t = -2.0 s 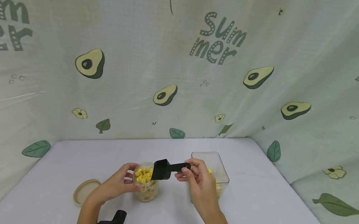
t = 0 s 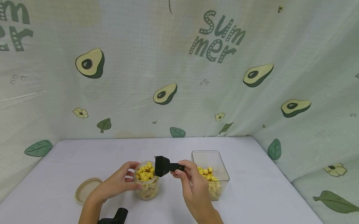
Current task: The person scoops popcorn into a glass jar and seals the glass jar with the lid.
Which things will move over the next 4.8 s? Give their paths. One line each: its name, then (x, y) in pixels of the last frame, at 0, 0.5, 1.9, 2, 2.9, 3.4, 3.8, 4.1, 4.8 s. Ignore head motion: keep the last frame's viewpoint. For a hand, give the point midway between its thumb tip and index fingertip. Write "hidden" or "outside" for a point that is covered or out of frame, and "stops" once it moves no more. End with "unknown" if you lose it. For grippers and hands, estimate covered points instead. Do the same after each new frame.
black plastic scoop: (168, 166) (158, 165) (171, 162) (179, 158) (223, 155) (221, 164) (217, 168) stops
right hand: (176, 171) (174, 171) (188, 165) (197, 161) (242, 147) (230, 152) (227, 157) (227, 160) (214, 151)

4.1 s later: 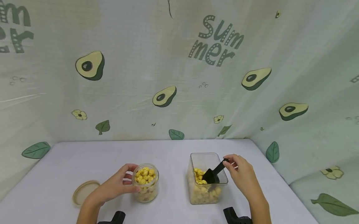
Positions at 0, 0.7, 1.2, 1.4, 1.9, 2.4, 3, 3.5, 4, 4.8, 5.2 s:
left hand: (138, 180) (138, 180) (138, 179) (138, 180) (138, 180) (138, 180) (109, 181) (77, 194) (78, 197) stops
right hand: (226, 162) (213, 153) (173, 170) (161, 176) (151, 180) stops

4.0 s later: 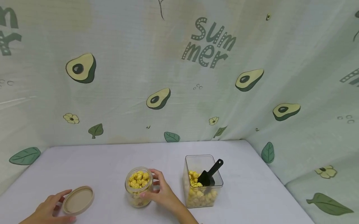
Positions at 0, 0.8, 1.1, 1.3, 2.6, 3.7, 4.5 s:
round beige jar lid: (78, 200) (79, 200) (79, 200) (82, 199) (112, 185) (125, 172) (140, 174)

